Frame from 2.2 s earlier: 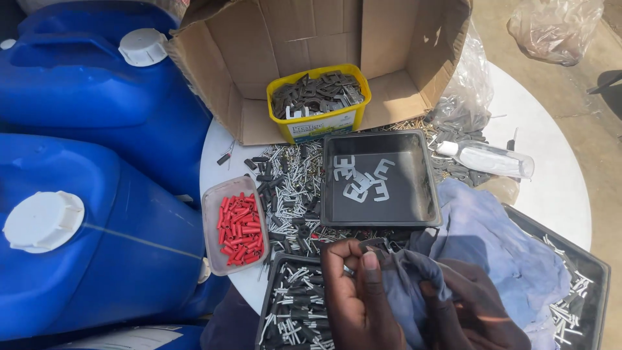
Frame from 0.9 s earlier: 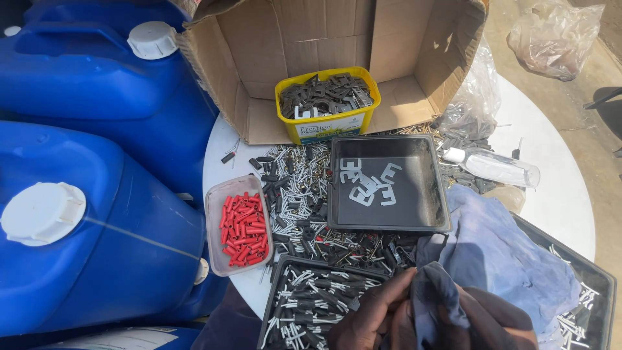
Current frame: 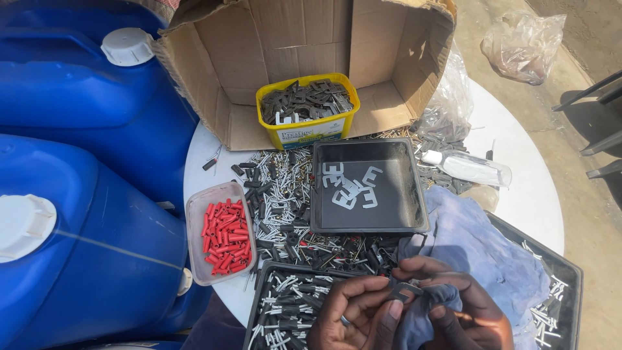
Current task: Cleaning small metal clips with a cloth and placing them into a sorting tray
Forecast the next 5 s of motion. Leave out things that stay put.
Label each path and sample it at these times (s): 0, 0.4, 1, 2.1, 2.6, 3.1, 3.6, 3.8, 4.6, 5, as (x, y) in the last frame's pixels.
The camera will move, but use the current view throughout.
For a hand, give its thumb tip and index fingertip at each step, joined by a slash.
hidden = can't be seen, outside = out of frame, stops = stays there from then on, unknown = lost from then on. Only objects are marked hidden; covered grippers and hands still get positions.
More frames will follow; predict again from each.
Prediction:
small E-shaped metal clip: (404, 290) (399, 291) (403, 286) (396, 287) (401, 281) (391, 288) (397, 291) (395, 297) (390, 290) (396, 300)
light blue cloth: (430, 307) (426, 307) (422, 299) (412, 300) (409, 302) (415, 312) (417, 301) (414, 305) (427, 312) (415, 307)
left hand: (400, 301)/(386, 285) (388, 299)/(391, 278) (390, 307)/(378, 266) (389, 309)/(388, 276) (388, 312)/(390, 272) (386, 294)/(384, 268) (387, 303)/(389, 271) (385, 307)/(387, 278) (375, 299)/(371, 272) (391, 306)/(392, 279)
right hand: (431, 312)/(421, 287) (430, 315)/(431, 293) (410, 312)/(412, 291) (403, 300)/(401, 298) (403, 311)/(405, 297) (410, 277)/(400, 261) (411, 305)/(407, 291) (403, 310)/(405, 297) (437, 310)/(437, 308) (415, 309)/(408, 293)

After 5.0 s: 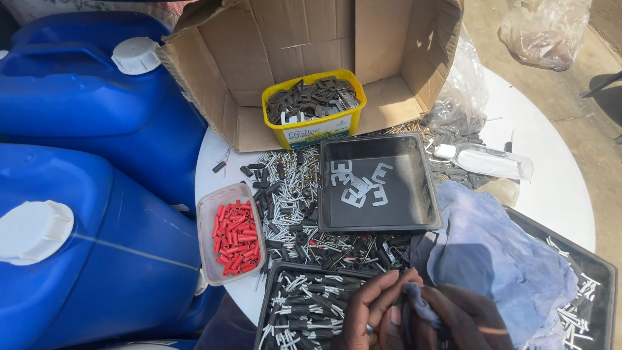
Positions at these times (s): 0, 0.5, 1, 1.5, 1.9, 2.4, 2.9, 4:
small E-shaped metal clip: (401, 296) (398, 292) (385, 288) (380, 301) (377, 292) (373, 282) (387, 284) (382, 292)
light blue cloth: (421, 303) (429, 309) (423, 315) (403, 325) (415, 307) (437, 306) (409, 315) (423, 318)
left hand: (396, 303)/(397, 275) (383, 304)/(383, 275) (371, 302)/(373, 274) (367, 310)/(372, 277) (384, 302)/(383, 269) (376, 289)/(388, 271) (384, 298)/(404, 279) (377, 292)/(371, 269)
right hand: (421, 305)/(414, 289) (429, 316)/(429, 292) (424, 326)/(426, 301) (408, 320)/(405, 306) (422, 297)/(423, 287) (441, 291)/(449, 283) (413, 315)/(412, 308) (434, 308)/(435, 300)

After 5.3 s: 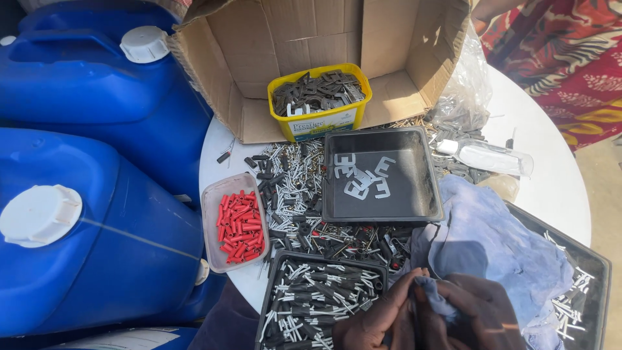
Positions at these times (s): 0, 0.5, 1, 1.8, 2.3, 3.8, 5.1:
small E-shaped metal clip: hidden hidden (418, 293) (405, 279) (399, 276) (394, 287) (413, 297)
light blue cloth: (435, 297) (438, 305) (440, 291) (422, 295) (410, 304) (416, 311) (437, 309)
left hand: (409, 283)/(410, 266) (418, 302)/(416, 277) (413, 296)/(422, 279) (392, 300)/(410, 265) (389, 297)/(408, 267) (392, 295)/(395, 297) (399, 292)/(406, 290)
right hand: (427, 318)/(429, 292) (426, 305)/(432, 290) (436, 297)/(440, 284) (409, 312)/(411, 290) (413, 307)/(410, 288) (415, 317)/(420, 299) (429, 310)/(436, 303)

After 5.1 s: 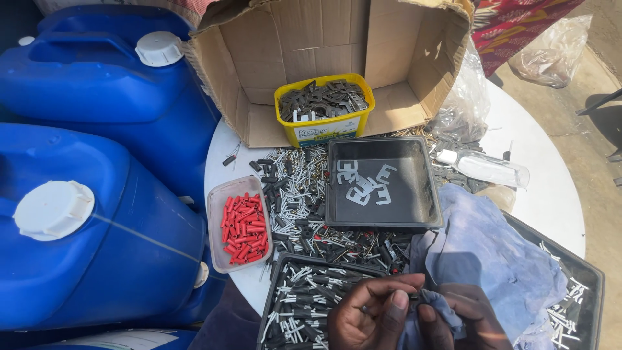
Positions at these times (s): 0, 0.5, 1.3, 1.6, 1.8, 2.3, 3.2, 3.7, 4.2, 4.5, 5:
light blue cloth: (435, 309) (430, 314) (445, 298) (447, 303) (435, 302) (446, 298) (450, 296) (431, 292) (448, 301) (435, 293) (457, 295)
left hand: (400, 292)/(406, 290) (394, 291)/(393, 290) (408, 303)/(420, 286) (411, 304)/(419, 289) (408, 301)/(419, 284) (408, 303)/(416, 290) (402, 296)/(411, 286) (396, 297)/(414, 278) (390, 293)/(404, 276) (398, 301)/(410, 281) (402, 296)/(414, 283)
right hand: (427, 310)/(434, 304) (427, 314)/(432, 306) (433, 291)/(442, 288) (431, 300)/(441, 299) (433, 301)/(437, 291) (434, 298)/(439, 294) (436, 295)/(440, 293) (415, 300)/(421, 297) (453, 299)/(452, 296) (423, 296)/(425, 289) (449, 291)/(454, 287)

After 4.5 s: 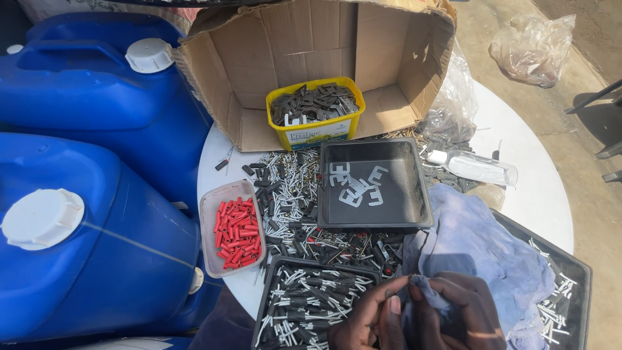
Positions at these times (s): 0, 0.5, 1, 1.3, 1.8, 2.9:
small E-shaped metal clip: (403, 294) (403, 299) (410, 298) (418, 301) hidden (394, 292)
light blue cloth: (428, 294) (450, 295) (437, 297) (447, 296) (445, 297) (455, 291)
left hand: (392, 303)/(404, 282) (396, 298)/(408, 285) (401, 300)/(412, 289) (405, 301)/(417, 294) (411, 303)/(424, 293) (381, 295)/(398, 279)
right hand: (417, 297)/(418, 290) (442, 291)/(447, 288) (430, 298)/(430, 292) (437, 295)/(439, 290) (432, 295)/(433, 283) (447, 290)/(452, 286)

